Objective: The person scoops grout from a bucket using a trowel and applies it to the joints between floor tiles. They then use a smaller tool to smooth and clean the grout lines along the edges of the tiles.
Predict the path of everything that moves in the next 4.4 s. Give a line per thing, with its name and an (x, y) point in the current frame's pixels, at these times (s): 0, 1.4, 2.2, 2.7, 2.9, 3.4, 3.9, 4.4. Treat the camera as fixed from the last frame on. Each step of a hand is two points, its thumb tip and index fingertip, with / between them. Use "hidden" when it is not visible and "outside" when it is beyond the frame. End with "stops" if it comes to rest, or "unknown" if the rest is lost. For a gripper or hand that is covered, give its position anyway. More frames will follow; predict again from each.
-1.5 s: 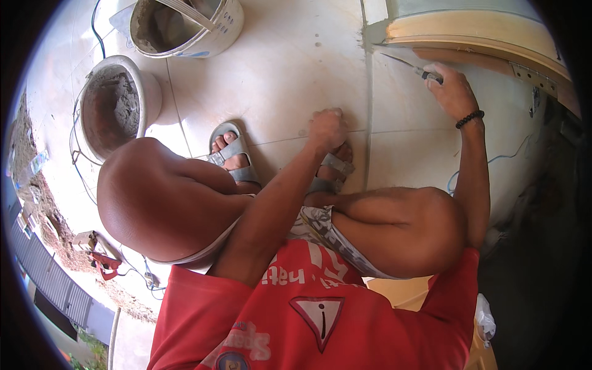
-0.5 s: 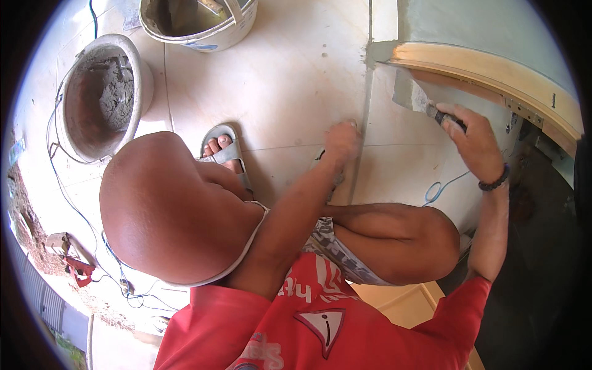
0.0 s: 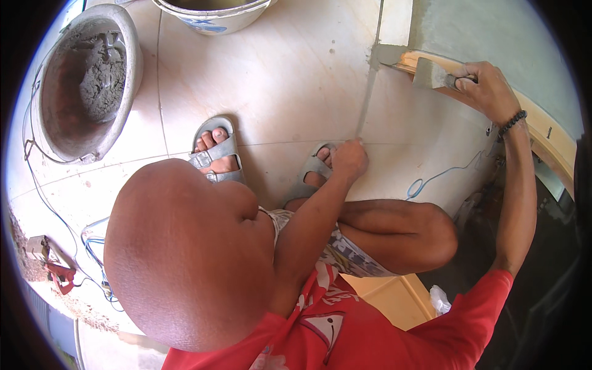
metal putty knife with black handle: (441, 78) (416, 63) (426, 67) (416, 63) (414, 63) (422, 65) (412, 64) (421, 71)
right hand: (462, 82)/(462, 77) (432, 58)/(439, 59) (443, 63)/(447, 63) (429, 57)/(434, 57) (428, 57)/(433, 59) (436, 62)/(440, 62) (430, 61)/(432, 61) (438, 67)/(440, 66)

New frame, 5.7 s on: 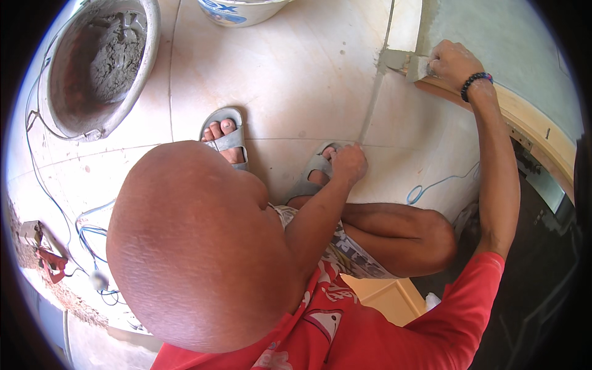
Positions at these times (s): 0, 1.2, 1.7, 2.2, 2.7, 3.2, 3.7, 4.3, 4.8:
right hand: (440, 60)/(443, 61) (444, 59)/(445, 60) (432, 58)/(434, 60) (432, 52)/(435, 50) (438, 52)/(441, 56) (432, 55)/(437, 55) (435, 66)/(436, 59) (435, 73)/(439, 65) (453, 87)/(448, 79)

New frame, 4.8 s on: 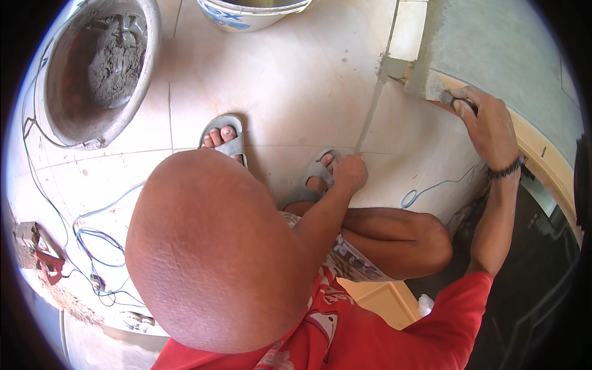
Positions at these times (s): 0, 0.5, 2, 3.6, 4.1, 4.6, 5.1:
metal putty knife with black handle: (436, 89) (413, 127) (381, 127) (372, 95) (377, 99) (374, 106) (376, 101)
left hand: (359, 162)/(356, 162) (352, 162)/(348, 160) (336, 125)/(334, 111) (311, 114)/(315, 89) (311, 114)/(314, 89) unknown
right hand: (455, 104)/(451, 95) (431, 148)/(426, 130) (378, 146)/(373, 140) (364, 97)/(359, 98) (371, 101)/(365, 100) (368, 109)/(362, 108) (371, 103)/(365, 102)

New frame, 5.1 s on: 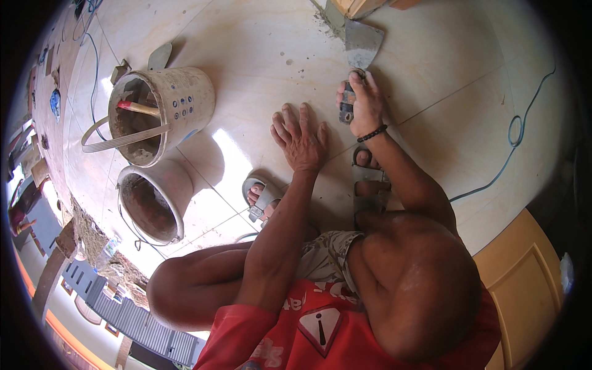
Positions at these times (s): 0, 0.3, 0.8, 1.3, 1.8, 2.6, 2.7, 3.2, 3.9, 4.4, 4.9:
metal putty knife with black handle: (358, 65) (356, 63) (380, 103) (383, 88) (389, 88) (389, 72) (387, 68) (365, 92) (348, 67) (342, 58) (334, 50)
right hand: (352, 73)/(350, 76) (349, 71)/(347, 75) (363, 117)/(365, 107) (402, 111)/(396, 87) (403, 106)/(396, 89) (409, 101)/(403, 74) (408, 97)/(403, 71) (383, 107)/(376, 96) (364, 78)/(360, 69) (358, 70)/(353, 63) (349, 61)/(345, 54)

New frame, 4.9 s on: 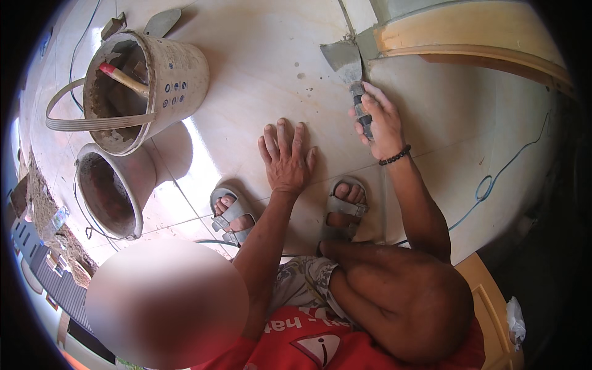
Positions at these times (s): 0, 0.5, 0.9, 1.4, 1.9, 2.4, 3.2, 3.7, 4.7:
metal putty knife with black handle: (352, 79) (323, 82) (360, 118) (360, 100) (358, 91) (355, 84) (352, 107) (359, 100) (352, 82)
right hand: (365, 96)/(360, 85) (339, 107)/(335, 90) (372, 142)/(370, 125) (375, 123)/(369, 107) (371, 114)/(366, 99) (369, 107)/(362, 92) (366, 133)/(361, 116) (373, 122)/(367, 107) (363, 99)/(358, 86)

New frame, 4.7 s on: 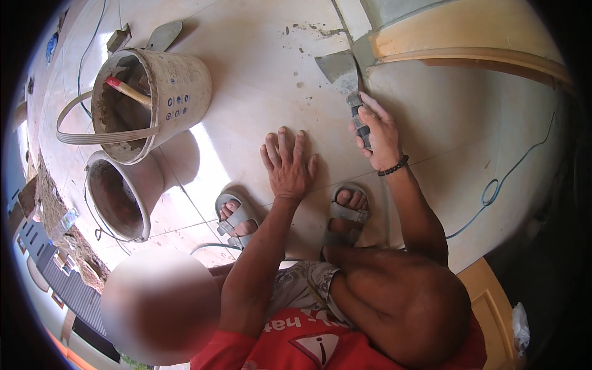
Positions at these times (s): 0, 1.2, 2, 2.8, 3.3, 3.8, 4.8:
metal putty knife with black handle: (350, 90) (390, 114) (386, 120) (386, 129) (394, 138) (396, 113) (380, 152)
right hand: (361, 106)/(356, 93) (399, 132)/(395, 118) (380, 155)/(391, 136) (376, 159)/(390, 140) (384, 167)/(395, 148) (408, 135)/(403, 125) (398, 179)/(393, 158)

